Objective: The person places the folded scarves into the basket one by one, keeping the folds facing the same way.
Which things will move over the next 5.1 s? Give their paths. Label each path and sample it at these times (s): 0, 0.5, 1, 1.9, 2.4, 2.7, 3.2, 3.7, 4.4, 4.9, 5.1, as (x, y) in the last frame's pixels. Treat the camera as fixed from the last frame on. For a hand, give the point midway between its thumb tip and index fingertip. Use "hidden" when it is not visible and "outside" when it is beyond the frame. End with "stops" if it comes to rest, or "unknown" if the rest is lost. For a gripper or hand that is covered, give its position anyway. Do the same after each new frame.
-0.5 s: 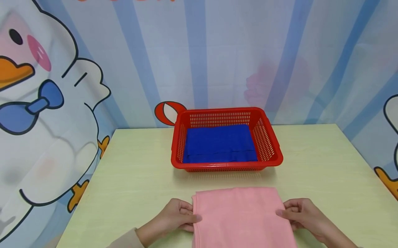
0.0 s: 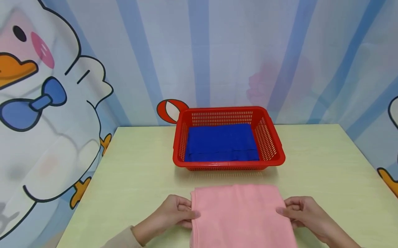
folded pink scarf: (241, 219) (240, 216) (239, 213) (240, 206) (238, 197) (235, 190) (232, 179) (232, 168) (229, 154) (227, 144) (225, 140)
left hand: (199, 205) (197, 201) (196, 198) (194, 188) (191, 180) (189, 174) (187, 164) (189, 152) (189, 138) (188, 129) (188, 126)
right hand: (270, 202) (269, 200) (272, 199) (275, 191) (273, 181) (271, 174) (267, 164) (265, 154) (261, 142) (258, 133) (256, 130)

